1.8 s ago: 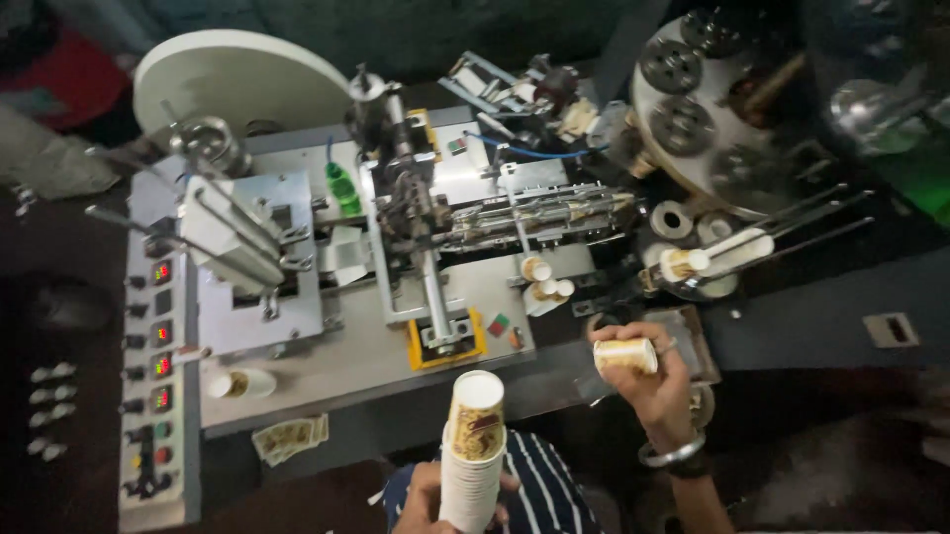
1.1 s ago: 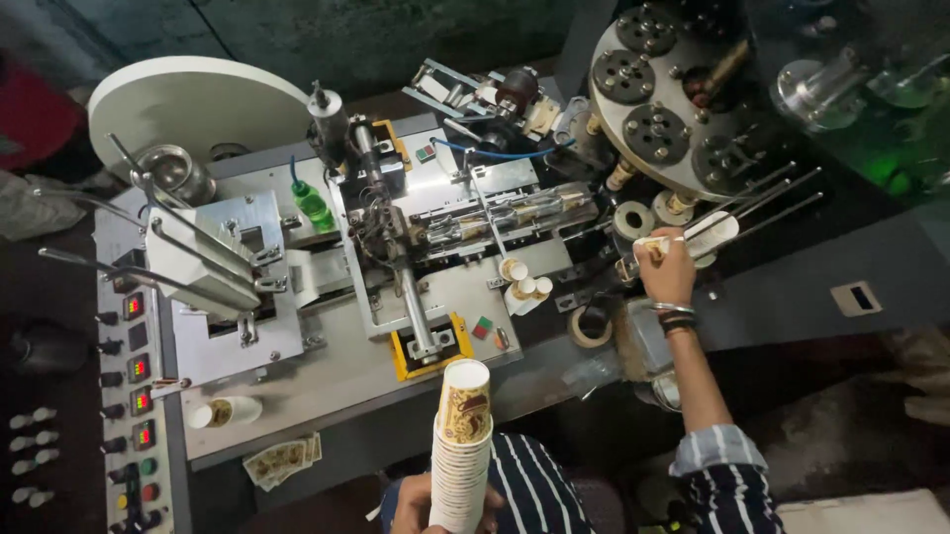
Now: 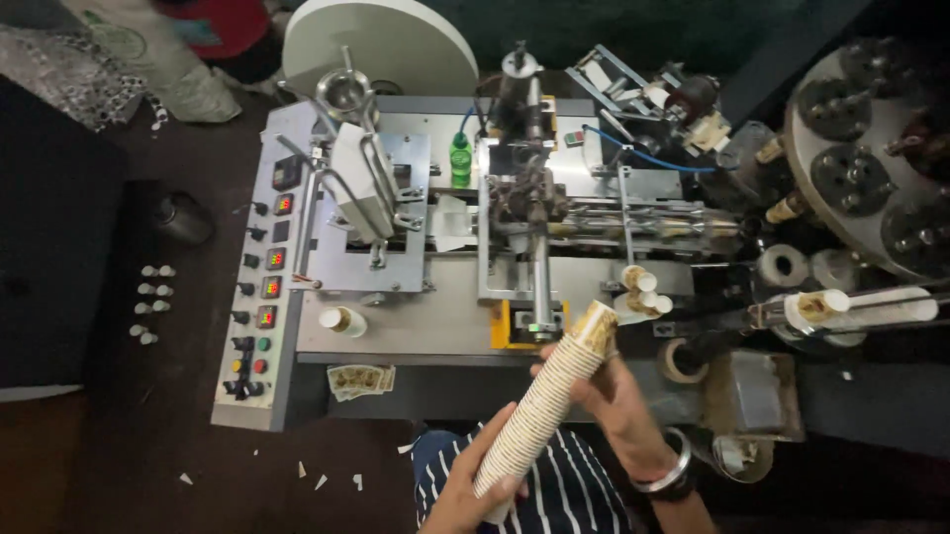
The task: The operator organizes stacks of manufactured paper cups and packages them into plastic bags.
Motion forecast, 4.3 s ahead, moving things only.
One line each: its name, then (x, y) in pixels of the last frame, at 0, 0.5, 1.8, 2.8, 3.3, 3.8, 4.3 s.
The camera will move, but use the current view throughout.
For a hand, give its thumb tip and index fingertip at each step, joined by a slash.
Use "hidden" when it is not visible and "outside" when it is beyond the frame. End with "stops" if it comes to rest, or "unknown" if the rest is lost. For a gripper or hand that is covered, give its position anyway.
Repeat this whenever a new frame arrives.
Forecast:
long stack of paper cups: (545, 403) (434, 387) (281, 419) (302, 418) (292, 413) (289, 405) (291, 400)
left hand: (518, 481)/(514, 410) (407, 442)/(418, 382) (283, 420)/(289, 389) (297, 430)/(318, 384) (290, 421)/(303, 381) (287, 409)/(298, 374) (289, 403)/(299, 370)
right hand: (574, 378)/(567, 330) (432, 385)/(435, 349) (359, 332)/(365, 300) (347, 363)/(357, 331) (353, 325)/(368, 295) (346, 328)/(362, 289) (345, 330)/(365, 293)

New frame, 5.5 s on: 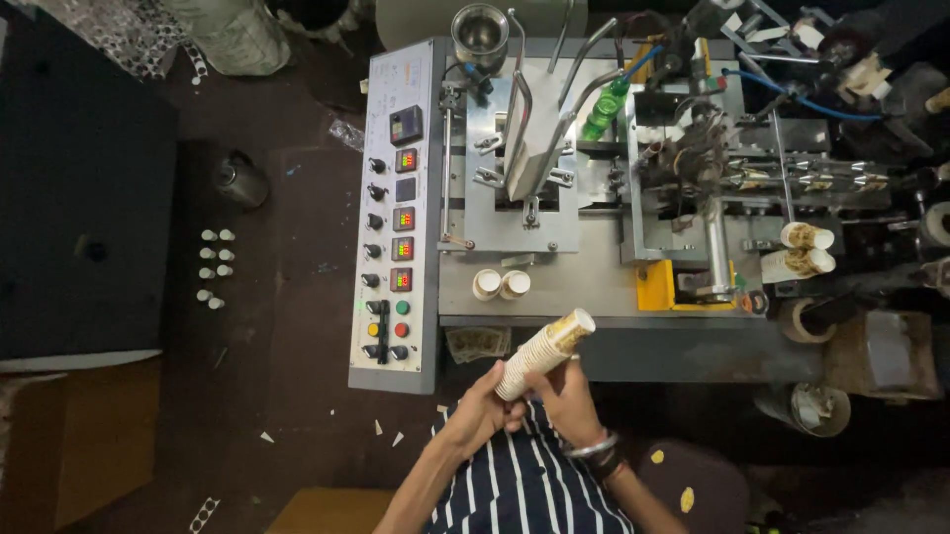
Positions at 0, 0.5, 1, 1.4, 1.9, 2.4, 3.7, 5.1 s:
long stack of paper cups: (527, 368) (484, 374) (504, 378) (573, 393) (854, 309) (809, 235) hidden hidden
long stack of paper cups: (796, 264) (796, 264) (796, 264) (796, 264) (796, 264) hidden (774, 291) (610, 357)
left hand: (497, 362)/(524, 372) (468, 369)/(484, 361) (487, 373)/(503, 362) (560, 373)/(582, 373) (614, 365)/(606, 356) (589, 380)/(589, 370) (629, 368)/(623, 359) (665, 349)/(643, 268)
right hand: (529, 374)/(536, 350) (541, 305)/(560, 289) (558, 344)/(559, 319) (564, 409)/(570, 368) (822, 301)/(854, 293) (788, 236)/(821, 222) (758, 284)/(785, 286) (592, 425)/(575, 383)

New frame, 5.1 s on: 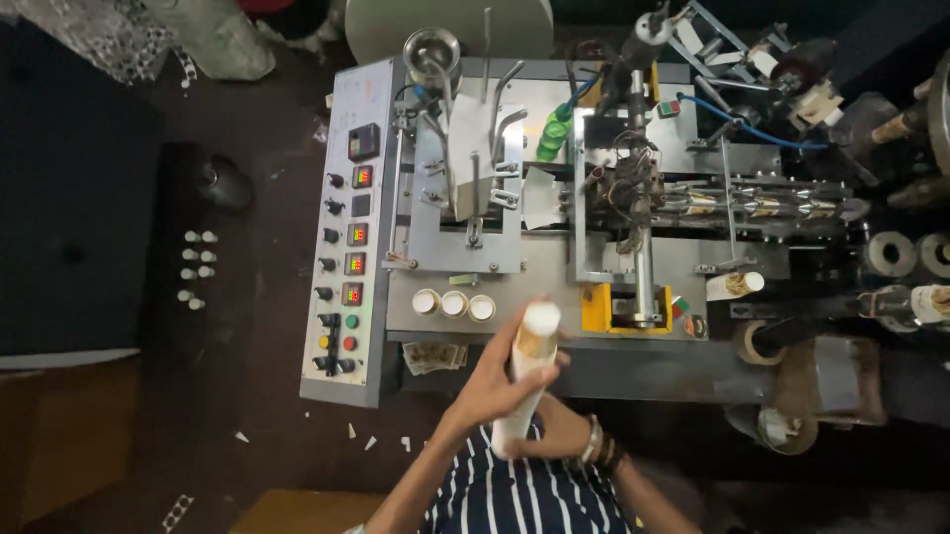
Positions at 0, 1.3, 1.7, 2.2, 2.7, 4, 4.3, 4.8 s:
long stack of paper cups: (524, 378) (474, 391) (480, 377) (489, 396) (491, 389) (521, 376) (502, 383) (460, 405)
short stack of paper cups: hidden hidden hidden hidden hidden hidden (560, 329) (540, 311)
left hand: (552, 373)/(540, 294) (485, 402)/(467, 361) (489, 384)/(472, 349) (496, 404)/(482, 365) (494, 407)/(488, 358) (491, 381)/(514, 382) (485, 381)/(504, 379) (444, 404)/(461, 400)
right hand: (508, 446)/(498, 404) (515, 326)/(532, 299) (511, 326)/(521, 296) (514, 332)/(524, 312) (530, 323)/(540, 294) (529, 371)/(541, 348) (533, 356)/(549, 338) (532, 325)/(552, 302)

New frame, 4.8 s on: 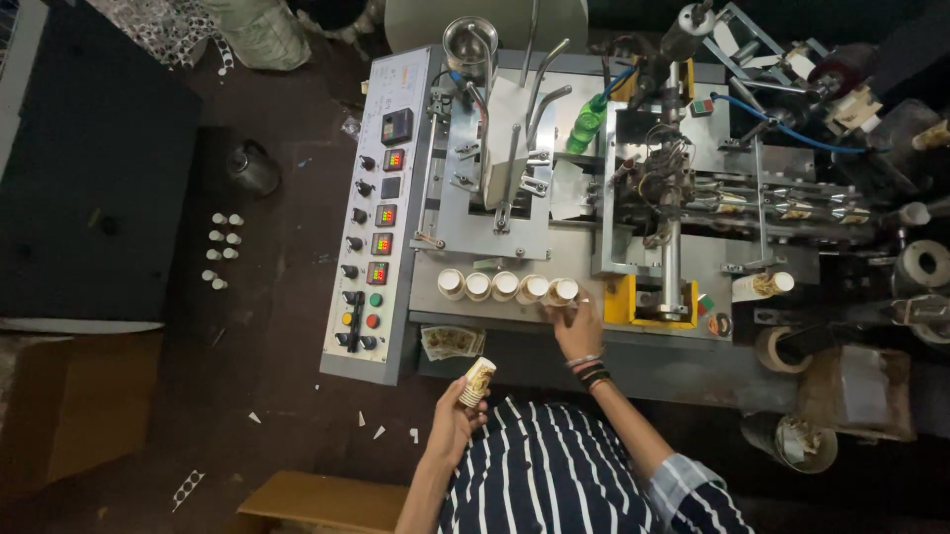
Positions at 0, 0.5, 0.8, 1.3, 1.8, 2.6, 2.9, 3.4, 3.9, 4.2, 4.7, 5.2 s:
long stack of paper cups: (477, 383) (494, 374) (505, 371) (604, 370) (805, 285) hidden hidden hidden hidden hidden hidden hidden
clear plastic bag: hidden hidden hidden hidden hidden (769, 390) (748, 391) (702, 368) (666, 365) (653, 360) (631, 352) (599, 399)
left hand: (461, 380)/(478, 377) (478, 369)/(493, 367) (491, 364)/(504, 358) (551, 375)/(550, 363) (571, 386)/(565, 379) (611, 398)/(602, 389) (632, 399)/(622, 387) (682, 375)/(676, 372) (654, 352)/(660, 367) (641, 352)/(646, 358) (625, 336)/(633, 342) (615, 368)/(609, 377)
right hand: (552, 307)/(573, 285) (552, 305)/(572, 278) (556, 336)/(566, 315) (595, 377)/(605, 357) (786, 280)/(816, 273) (744, 400)/(743, 390) (749, 379)/(741, 380) (748, 351)/(728, 341) (691, 343)/(679, 331) (667, 336)/(657, 337) (657, 329)/(646, 324) (614, 374)/(614, 384)

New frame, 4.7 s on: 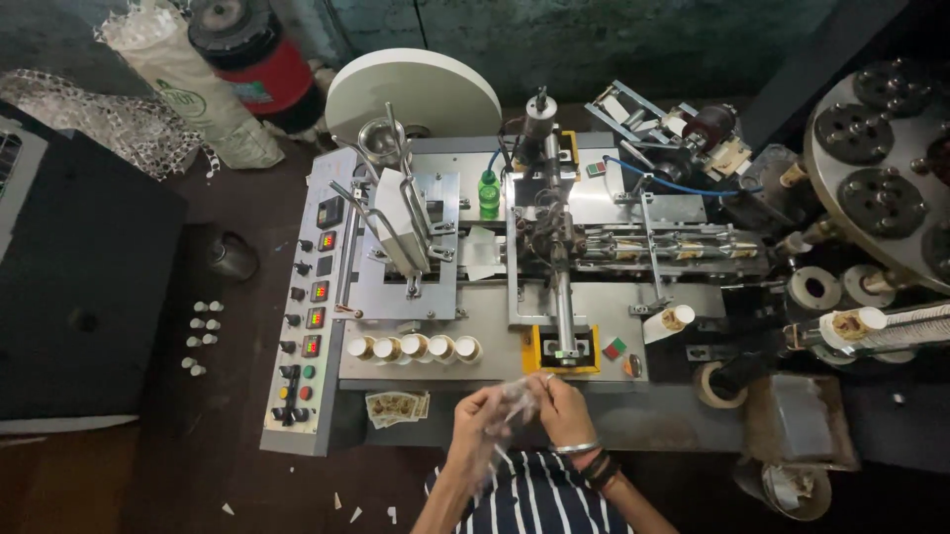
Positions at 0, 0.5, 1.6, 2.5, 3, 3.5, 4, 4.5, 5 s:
short stack of paper cups: (468, 350) (468, 350) (445, 451) hidden hidden hidden hidden hidden hidden
clear plastic bag: (509, 411) (488, 462) (442, 458) hidden hidden hidden hidden hidden hidden
bunch of clear plastic bags: (803, 420) (803, 420) (803, 420) (803, 420) (803, 420) (803, 420) (801, 418) (809, 418) (848, 445)
left hand: (500, 395)/(509, 400) (500, 428)/(496, 438) (473, 414)/(481, 414) outside/(366, 530) unknown
right hand: (532, 385)/(527, 382) (501, 435)/(507, 446) (465, 406)/(464, 409) (445, 454)/(448, 438) (637, 454)/(642, 451) (765, 442)/(796, 447) (789, 445)/(795, 442) (778, 431)/(783, 435) (847, 454)/(856, 458)

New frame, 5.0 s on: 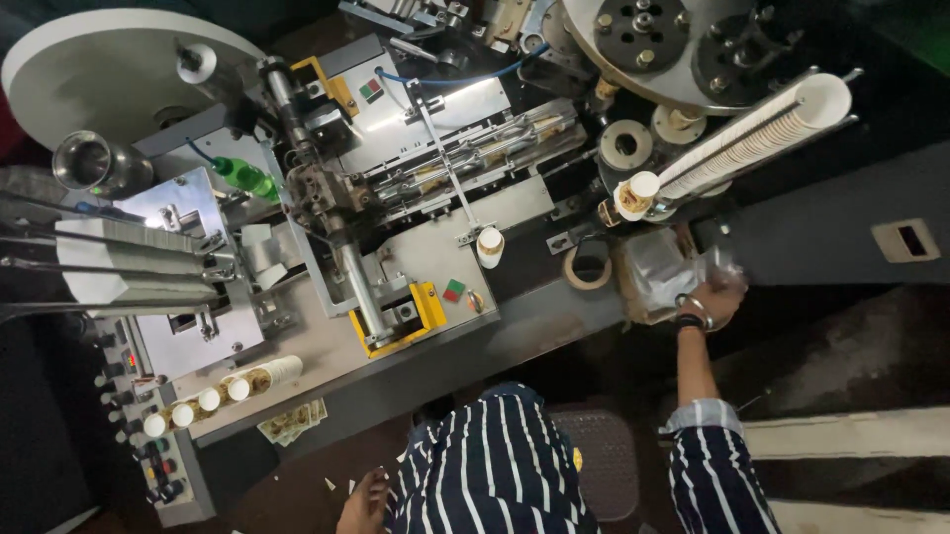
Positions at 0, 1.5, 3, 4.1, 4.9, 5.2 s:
short stack of paper cups: (263, 378) (263, 378) (263, 378) (263, 378) (332, 358) (353, 352)
bunch of clear plastic bags: (698, 274) (309, 486) (157, 515) (173, 531) (202, 468) (311, 420)
left hand: (388, 486)/(383, 466) (366, 461)/(374, 453) (275, 428)/(289, 423) (281, 449)/(292, 447) (277, 399)/(288, 387) (348, 377)/(352, 373)
right hand: (715, 274)/(724, 275) (389, 407)/(391, 402) (294, 413)/(288, 419) (301, 421)/(311, 434) (246, 374)/(250, 366) (354, 344)/(340, 333)

